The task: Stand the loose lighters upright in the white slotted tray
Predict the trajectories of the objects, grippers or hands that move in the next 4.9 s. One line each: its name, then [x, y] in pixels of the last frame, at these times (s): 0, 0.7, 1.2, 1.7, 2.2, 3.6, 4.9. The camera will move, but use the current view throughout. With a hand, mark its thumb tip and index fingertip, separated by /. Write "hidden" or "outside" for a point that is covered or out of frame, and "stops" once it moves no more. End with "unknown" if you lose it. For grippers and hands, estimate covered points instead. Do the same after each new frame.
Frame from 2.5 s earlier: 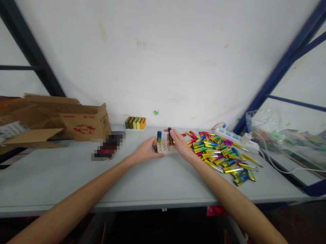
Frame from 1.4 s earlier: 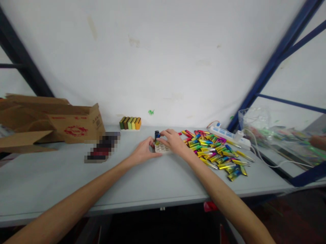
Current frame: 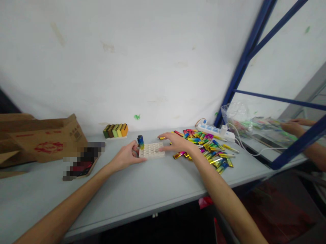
blue and gold lighter: hidden [184, 132] [167, 130] [164, 138] [157, 139] [145, 146] [145, 146]
right hand: [162, 148]/[159, 137] [180, 134]/[184, 129] [164, 127]/[163, 128] [156, 136]/[163, 144] [152, 138]/[153, 140] [154, 143]/[156, 142] [171, 133]/[171, 132]

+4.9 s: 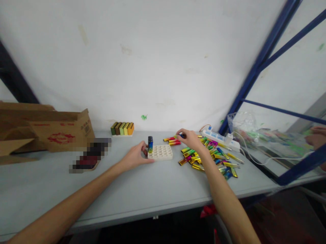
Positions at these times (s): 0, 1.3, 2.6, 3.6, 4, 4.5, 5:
blue and gold lighter: [180, 136] [175, 137] [151, 149] stops
blue and gold lighter: hidden hidden hidden hidden hidden [179, 133] [167, 139]
right hand: [177, 136]/[177, 135] [168, 134]/[172, 141] [150, 150]/[151, 149] [202, 146]/[200, 144] [199, 147]/[200, 147] [181, 135]/[181, 134] [168, 138]/[166, 138]

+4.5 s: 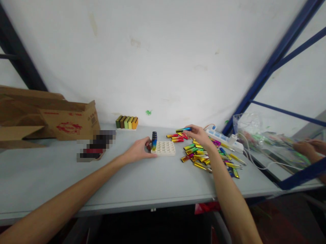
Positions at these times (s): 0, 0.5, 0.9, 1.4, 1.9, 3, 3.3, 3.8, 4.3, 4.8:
blue and gold lighter: [183, 129] [171, 135] [172, 137] [174, 138] [169, 137] [154, 146] stops
right hand: [185, 132]/[184, 131] [172, 134]/[170, 134] [169, 132]/[168, 135] [169, 136]/[172, 142] [165, 136]/[165, 138] [154, 148]/[156, 148] [159, 145]/[163, 147] [219, 140]/[220, 140] [222, 150]/[224, 151] [203, 130]/[199, 129]

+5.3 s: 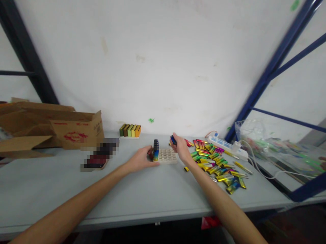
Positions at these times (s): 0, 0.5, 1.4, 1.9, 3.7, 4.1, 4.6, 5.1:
blue and gold lighter: [174, 141] [175, 145] [164, 147] [163, 147] [159, 145] stops
blue and gold lighter: hidden hidden hidden hidden hidden [218, 145] [170, 131] [173, 139]
right hand: [172, 133]/[174, 145] [173, 140]/[174, 148] [164, 146]/[165, 143] [162, 152]/[162, 148] [227, 165]/[220, 163] [221, 147]/[217, 144] [171, 127]/[171, 127] [173, 132]/[172, 143]

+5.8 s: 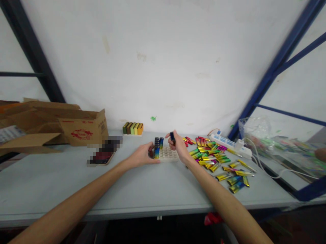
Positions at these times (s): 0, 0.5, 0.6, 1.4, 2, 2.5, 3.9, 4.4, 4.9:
blue and gold lighter: [172, 138] [164, 145] stops
blue and gold lighter: hidden hidden hidden hidden [236, 178] [217, 169] [181, 143] [171, 144] [164, 147]
right hand: [174, 130]/[167, 138] [163, 141]/[164, 140] [163, 142]/[163, 140] [189, 151]/[187, 150] [245, 187]/[234, 180] [221, 174]/[216, 168] [179, 138]/[180, 146] [170, 142]/[170, 142] [166, 145]/[167, 144]

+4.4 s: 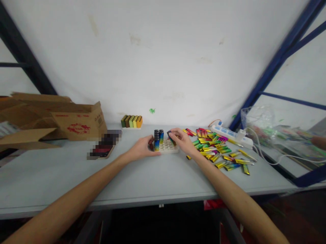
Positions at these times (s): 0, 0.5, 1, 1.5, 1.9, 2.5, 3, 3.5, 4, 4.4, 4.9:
blue and gold lighter: [171, 136] [164, 139] stops
blue and gold lighter: hidden hidden hidden hidden [234, 167] [226, 147] [172, 132] [181, 136] [178, 136] [180, 136] [170, 140]
right hand: [170, 134]/[170, 134] [166, 137]/[167, 136] [163, 138]/[164, 135] [235, 162]/[227, 159] [239, 169]/[228, 163] [226, 148]/[224, 142] [169, 130]/[169, 134] [174, 133]/[179, 141] [171, 135]/[174, 140] [174, 135]/[176, 142] [168, 137]/[169, 138]

